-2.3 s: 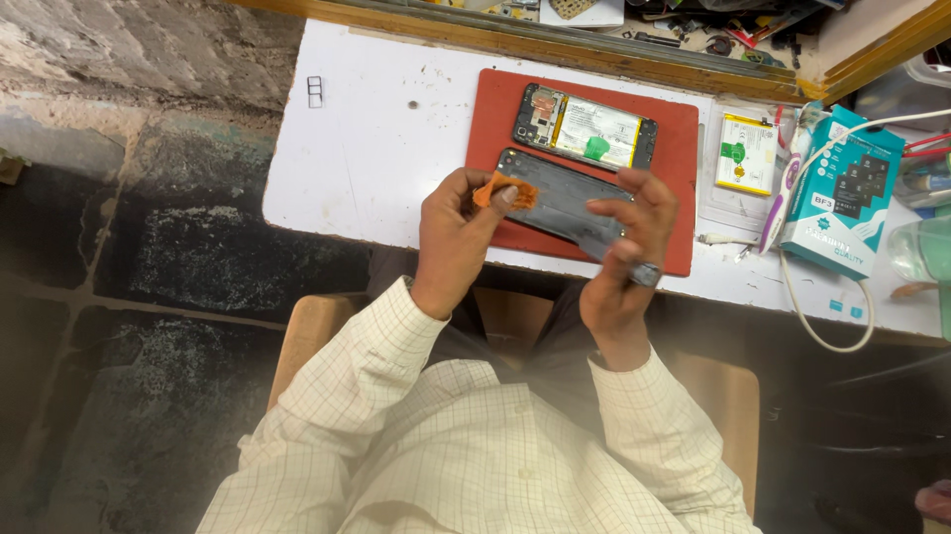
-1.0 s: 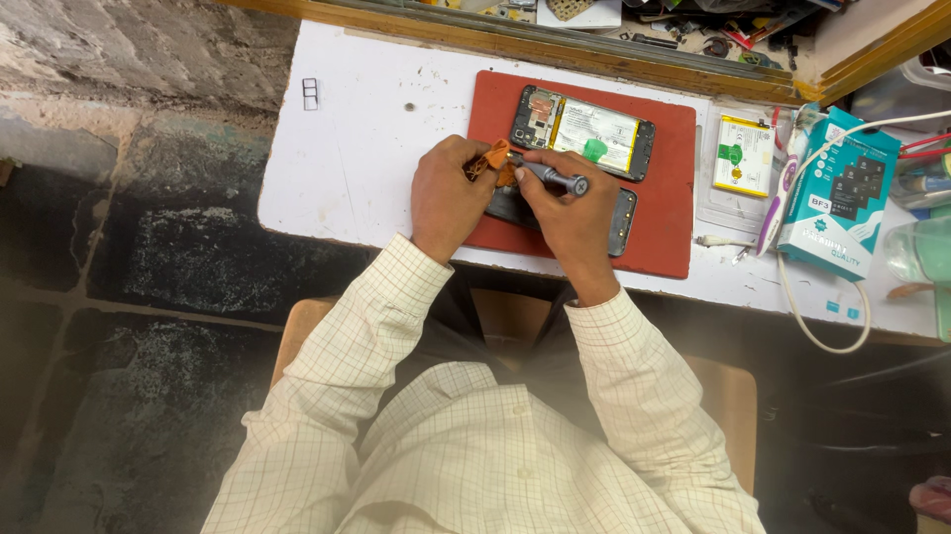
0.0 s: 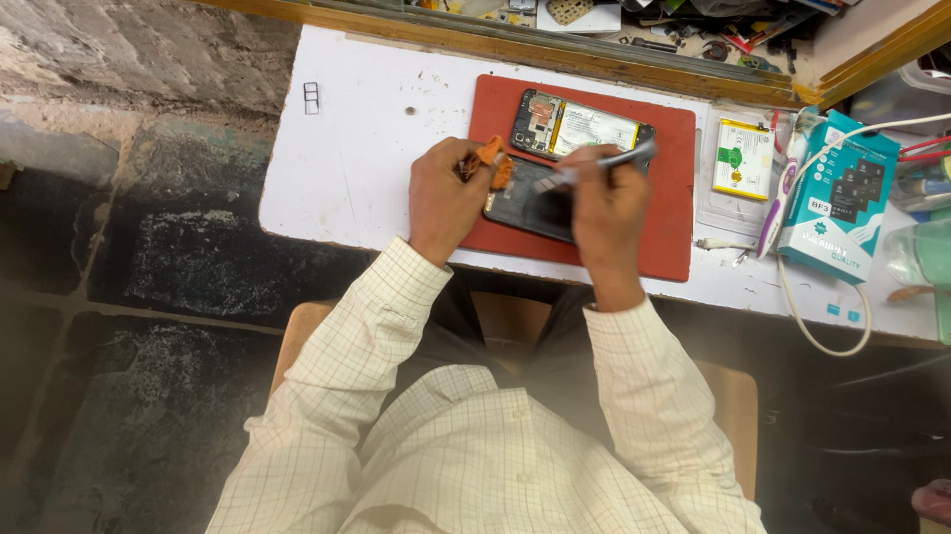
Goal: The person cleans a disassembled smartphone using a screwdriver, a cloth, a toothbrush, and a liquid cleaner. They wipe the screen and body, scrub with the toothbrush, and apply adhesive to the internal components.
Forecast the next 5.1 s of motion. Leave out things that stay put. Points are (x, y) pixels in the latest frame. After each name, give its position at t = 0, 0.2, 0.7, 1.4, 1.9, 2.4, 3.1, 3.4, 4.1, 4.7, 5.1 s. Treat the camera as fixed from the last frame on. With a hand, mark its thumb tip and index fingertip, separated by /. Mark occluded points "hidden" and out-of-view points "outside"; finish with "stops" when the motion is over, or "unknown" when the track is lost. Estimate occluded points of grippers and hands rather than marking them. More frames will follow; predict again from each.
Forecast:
black phone back cover: (553, 205) (553, 205) (569, 209) (571, 210) (559, 220) (566, 240) (553, 232) (558, 221) (541, 204) (547, 203) (555, 209)
small orange cloth: (490, 162) (499, 171) (729, 148) (924, 134) (693, 199) (551, 228) (567, 212) (579, 209) (608, 201) hidden hidden
grey precision screwdriver: (609, 160) (608, 169) (768, 152) (905, 160) (905, 188) stops
left hand: (494, 158)/(488, 155) (504, 167)/(501, 163) (518, 231)/(511, 160) (517, 237)/(511, 149) (516, 245)/(504, 148) (511, 250)/(505, 157) (507, 249)/(500, 158) (505, 248)/(499, 156) (504, 247)/(496, 158) (505, 248)/(495, 163) (499, 243)/(495, 154)
right hand: (578, 148)/(563, 159) (588, 171)/(569, 175) (740, 158)/(749, 151) (892, 178)/(916, 160) (723, 216)/(735, 203) (553, 224)/(538, 210) (572, 218)/(568, 212) (546, 222)/(533, 208) (608, 205)/(598, 192) (615, 200)/(604, 192) (506, 191)/(496, 177)

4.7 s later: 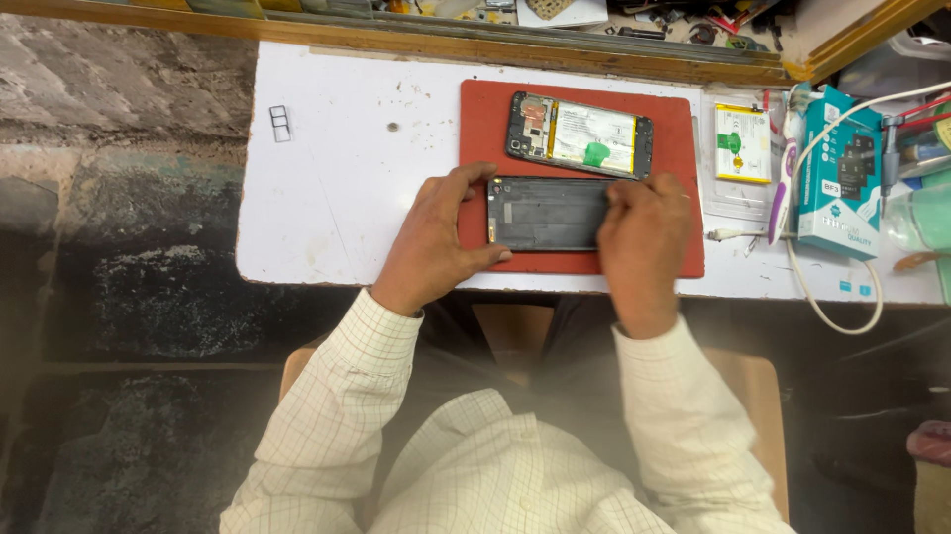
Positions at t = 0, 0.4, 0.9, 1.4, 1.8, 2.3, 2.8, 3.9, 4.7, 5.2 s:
black phone back cover: (562, 215) (574, 217) (560, 213) (559, 218) (564, 220) (562, 224) (577, 263) (604, 264) stops
small orange cloth: hidden hidden hidden hidden (618, 196) (622, 196) (570, 247) (610, 192) (602, 203) (594, 216)
left hand: (508, 261)/(489, 173) (500, 257)/(487, 163) (502, 261)/(485, 160) (505, 262)/(485, 174) (506, 259)/(486, 183) (508, 263)/(488, 190) (526, 299)/(525, 218) (559, 328)/(571, 278) (556, 329)/(572, 270) (556, 328)/(571, 269)
right hand: (615, 200)/(603, 193) (503, 202)/(491, 188) (508, 245)/(499, 244) (540, 203)/(524, 196) (633, 195)/(621, 189) (629, 195)/(623, 191) (586, 250)/(571, 243) (618, 198)/(609, 189) (609, 207)/(597, 200) (610, 220)/(594, 211)

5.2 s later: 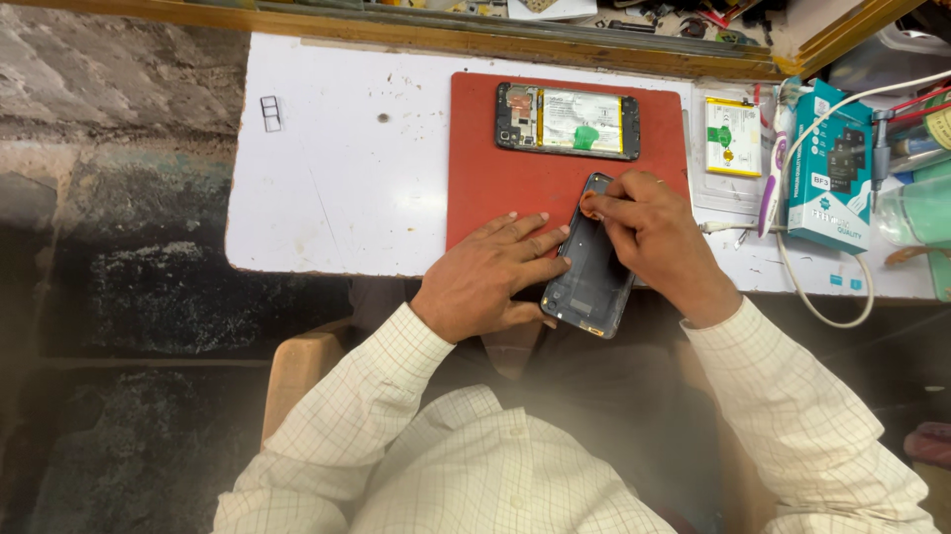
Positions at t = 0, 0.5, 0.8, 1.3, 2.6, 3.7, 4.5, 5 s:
black phone back cover: (596, 258) (596, 260) (598, 254) (599, 250) (561, 242) (523, 220) stops
small orange cloth: (590, 205) (594, 198) (603, 179) (643, 201) (597, 221) (579, 218) (579, 228) (574, 215)
left hand: (548, 318)/(565, 259) (548, 319)/(566, 260) (551, 322)/(565, 259) (549, 322)/(563, 258) (526, 259)/(536, 193) (546, 271)/(518, 153) (547, 271)/(487, 122) (550, 275)/(506, 132)
right hand: (606, 210)/(590, 200) (613, 210)/(591, 195) (617, 195)/(598, 179) (662, 207)/(650, 196) (612, 231)/(603, 216) (599, 243)/(576, 224) (601, 244)/(577, 230) (592, 230)/(574, 208)

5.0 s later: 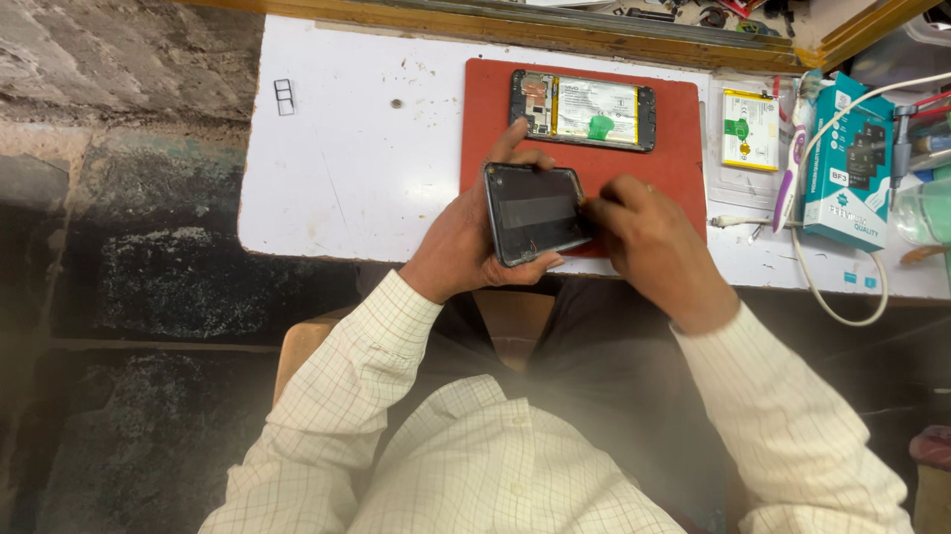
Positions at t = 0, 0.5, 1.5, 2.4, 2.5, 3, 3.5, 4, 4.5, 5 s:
black phone back cover: (538, 212) (544, 189) (557, 206) (560, 199) stops
small orange cloth: (585, 209) (589, 204) (607, 241) (748, 97) stops
white and purple toothbrush: (792, 160) (792, 160) (792, 160) (852, 156) (809, 180) (559, 190) (655, 191) (686, 208) (717, 230) (691, 234)
left hand: (561, 268)/(519, 123) (553, 280)/(537, 144) (518, 180)/(524, 172) (514, 204)/(490, 176) (523, 229)/(502, 207) (531, 239)/(509, 213) stops
right hand: (603, 224)/(586, 202) (605, 213)/(596, 197) (621, 240)/(610, 229) (854, 202)/(861, 188) (818, 217)/(821, 197) (597, 205)/(590, 188) (679, 203)/(679, 190) (717, 220)/(715, 209) (746, 283)/(722, 248) (731, 281)/(707, 243)

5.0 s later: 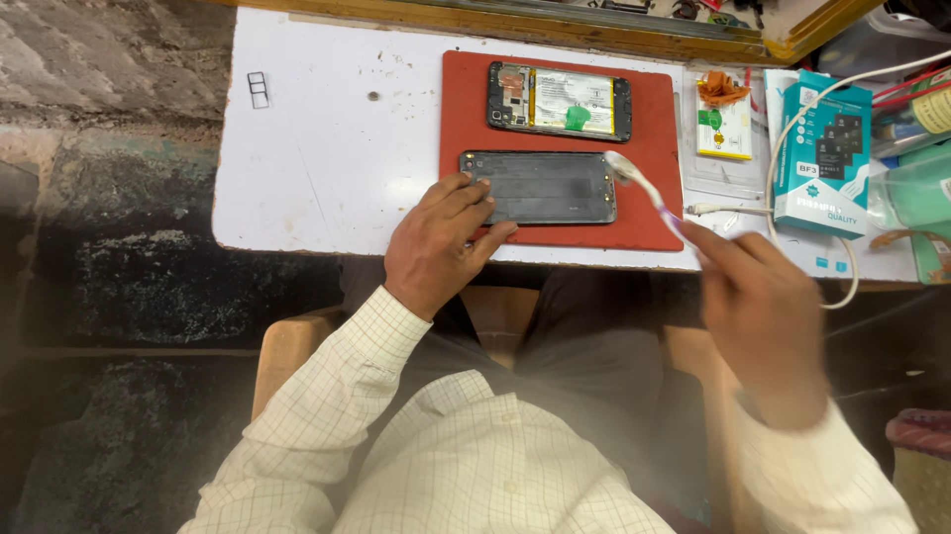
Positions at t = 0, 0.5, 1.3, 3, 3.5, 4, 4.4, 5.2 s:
black phone back cover: (538, 187) (537, 187) (534, 187) (536, 175) (638, 174) (630, 181) (580, 171) (576, 202)
white and purple toothbrush: (667, 217) (665, 213) (774, 199) (748, 172) stops
clear plastic spray bottle: (917, 196) (917, 196) (917, 196) hidden (797, 348) (741, 386) (890, 406) (808, 379)
left hand: (513, 229)/(490, 206) (510, 228)/(489, 206) (506, 227)/(484, 200) (495, 188)/(480, 140) (575, 203)/(565, 108) (569, 213)/(565, 104) (520, 189)/(496, 89) (512, 214)/(490, 123)
right hand: (708, 264)/(684, 229) (692, 259)/(682, 223) (774, 243)/(775, 216) unknown

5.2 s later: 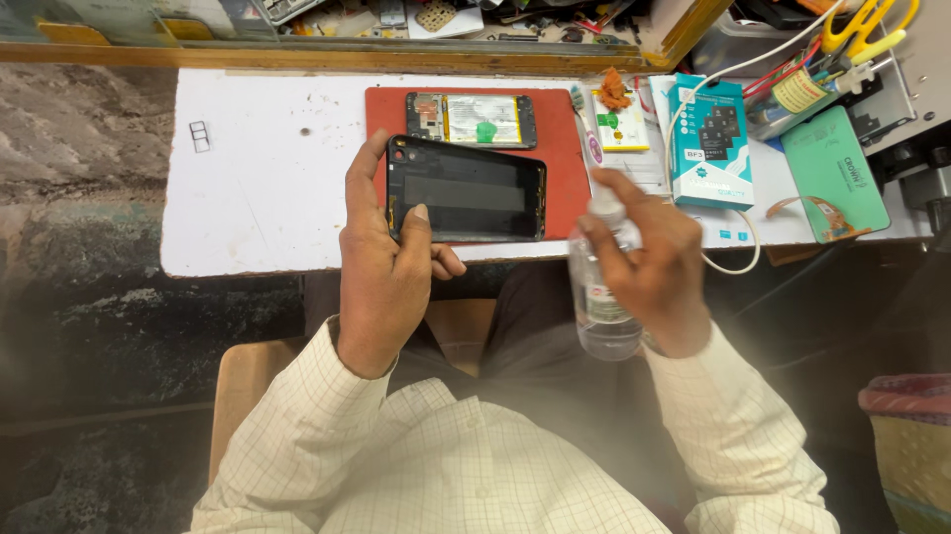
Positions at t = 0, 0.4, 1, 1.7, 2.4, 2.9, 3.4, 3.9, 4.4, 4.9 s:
black phone back cover: (467, 191) (446, 190) (442, 190) (453, 191) (458, 202) (455, 205) (457, 202) (453, 208) (451, 195) (450, 194)
white and purple toothbrush: (591, 142) (591, 142) (591, 142) (591, 142) (546, 236) (528, 219) (529, 224) (514, 239) (507, 235) (516, 231)
clear plastic spray bottle: (606, 286) (711, 233) (855, 168) (806, 157) stops
left hand: (414, 207)/(385, 134) (398, 203)/(370, 147) (421, 218)/(366, 150) (446, 237)/(391, 154) (448, 248)/(393, 173) (446, 252)/(393, 181) (445, 252)/(393, 180) (459, 251)/(404, 167) (467, 250)/(419, 139) (471, 244)/(422, 142)
right hand: (589, 217)/(606, 174) (776, 182)/(823, 153) outside/(936, 91) (670, 177)/(683, 162) (582, 278)/(576, 247) (566, 260)/(551, 222) (571, 269)/(555, 230) (548, 280)/(535, 241) (531, 290)/(522, 247) (543, 291)/(533, 243)

